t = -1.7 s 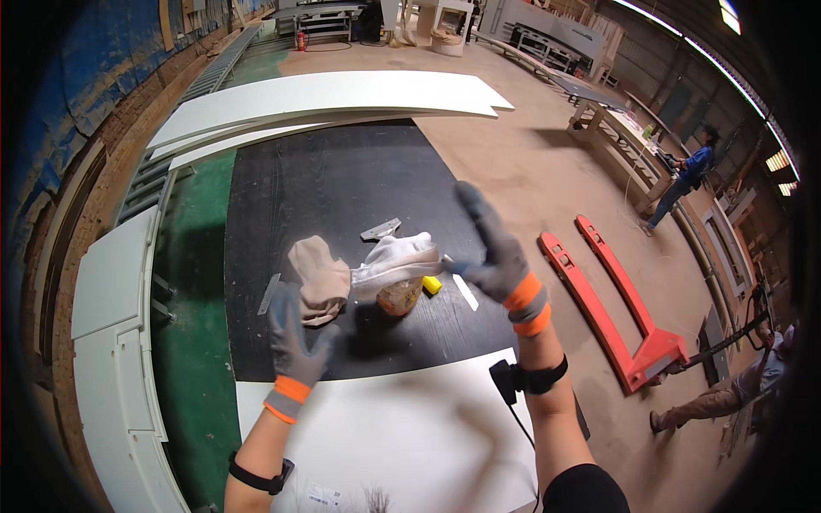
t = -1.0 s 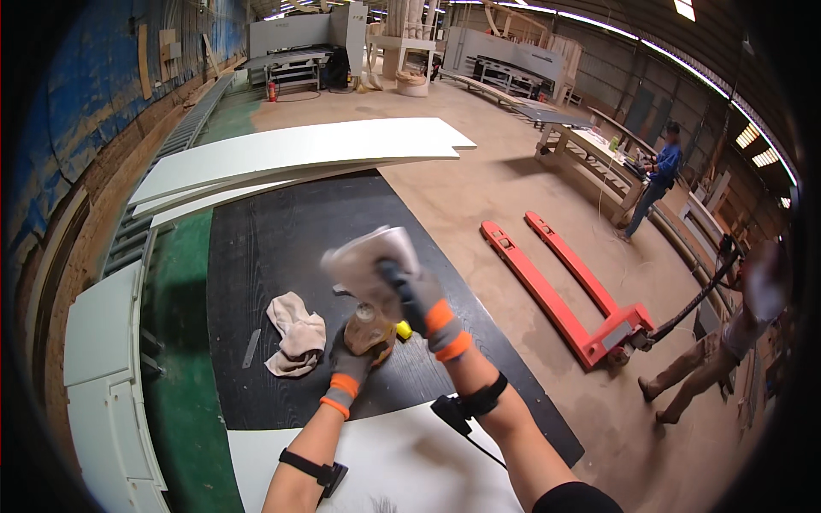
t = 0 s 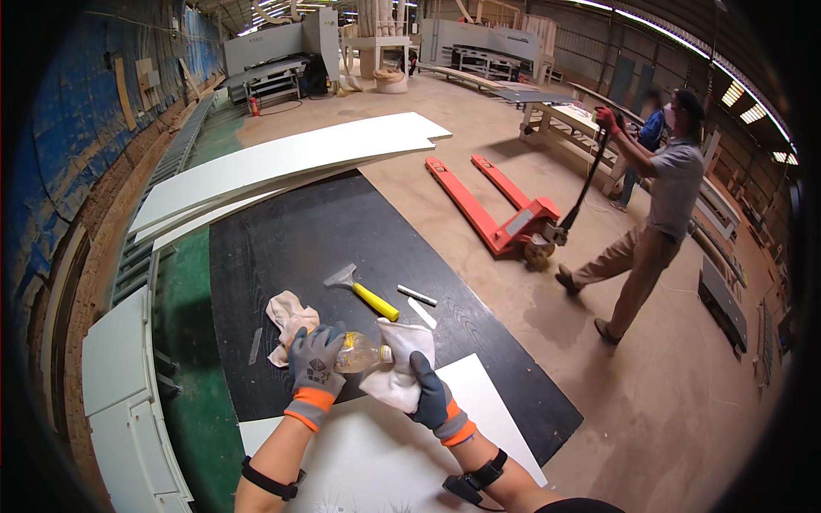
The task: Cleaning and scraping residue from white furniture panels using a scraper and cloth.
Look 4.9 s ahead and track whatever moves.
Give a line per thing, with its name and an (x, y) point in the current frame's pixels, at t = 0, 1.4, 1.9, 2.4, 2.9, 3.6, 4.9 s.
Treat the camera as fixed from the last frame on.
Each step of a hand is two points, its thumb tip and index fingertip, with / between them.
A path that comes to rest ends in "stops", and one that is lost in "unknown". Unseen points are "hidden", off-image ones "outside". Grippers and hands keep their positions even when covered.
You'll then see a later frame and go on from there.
white cloth: (399, 364) (486, 355) (475, 362) (487, 363) (293, 438) (473, 371) outside
plastic bottle of amber liquid: (351, 353) (372, 346) stops
left hand: (337, 366)/(344, 330) (382, 410)/(377, 399) (378, 411)/(371, 403) (292, 509)/(274, 501) outside outside outside
right hand: (416, 358)/(388, 362) (472, 371)/(492, 348) (456, 382)/(474, 357) (476, 383)/(493, 357) (300, 459)/(291, 430) (464, 392)/(479, 362) outside

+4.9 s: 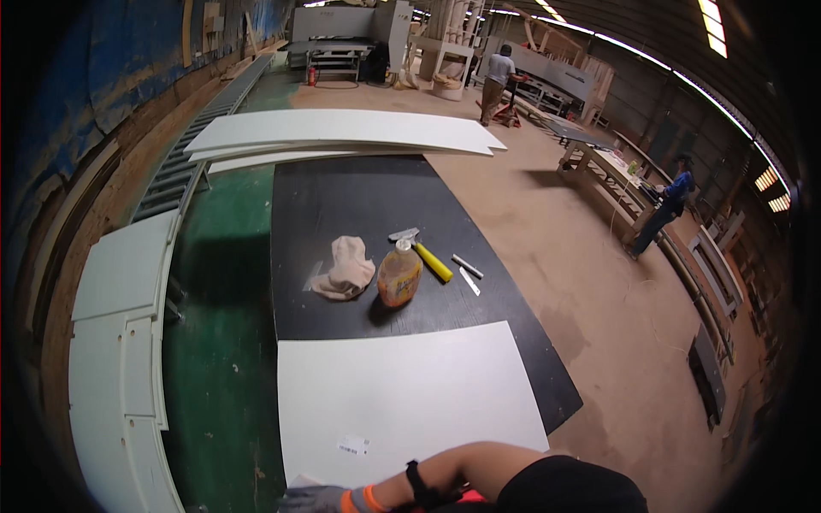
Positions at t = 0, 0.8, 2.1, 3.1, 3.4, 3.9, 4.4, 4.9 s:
white cloth: (303, 485) (370, 507) (522, 431) (439, 354) (290, 397) (494, 344) (309, 336) (372, 496)
left hand: outside/(290, 507) (225, 454)/(243, 447) (397, 352)/(396, 326) (219, 457)/(214, 441) (241, 487)/(241, 474) (263, 481)/(271, 475) (272, 510)/(276, 499) (259, 484)/(268, 475)
right hand: outside outside/(358, 509) (510, 451)/(527, 423) (437, 373)/(459, 342) (291, 423)/(289, 389) (473, 350)/(486, 337) (309, 354)/(316, 325) outside/(370, 484)

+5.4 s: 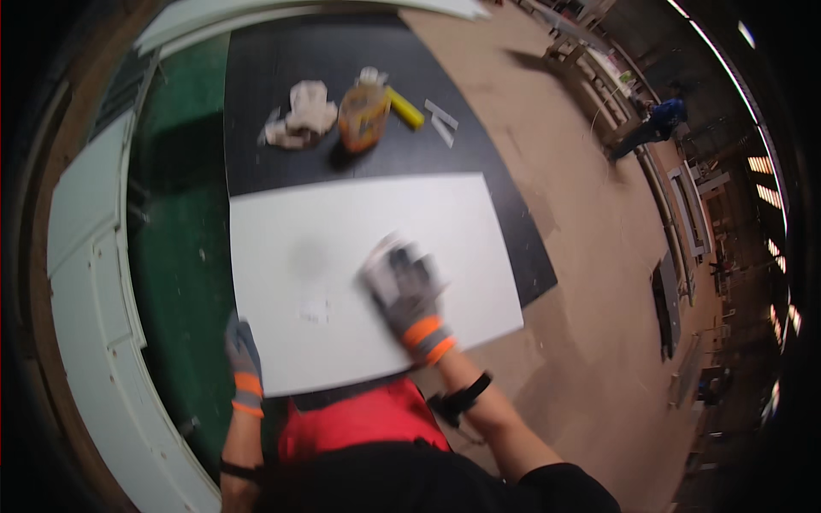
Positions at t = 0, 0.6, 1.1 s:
white cloth: (391, 267) (467, 203) (555, 300)
right hand: (384, 288)/(401, 258) (453, 212)/(474, 197) (559, 298)/(549, 292)

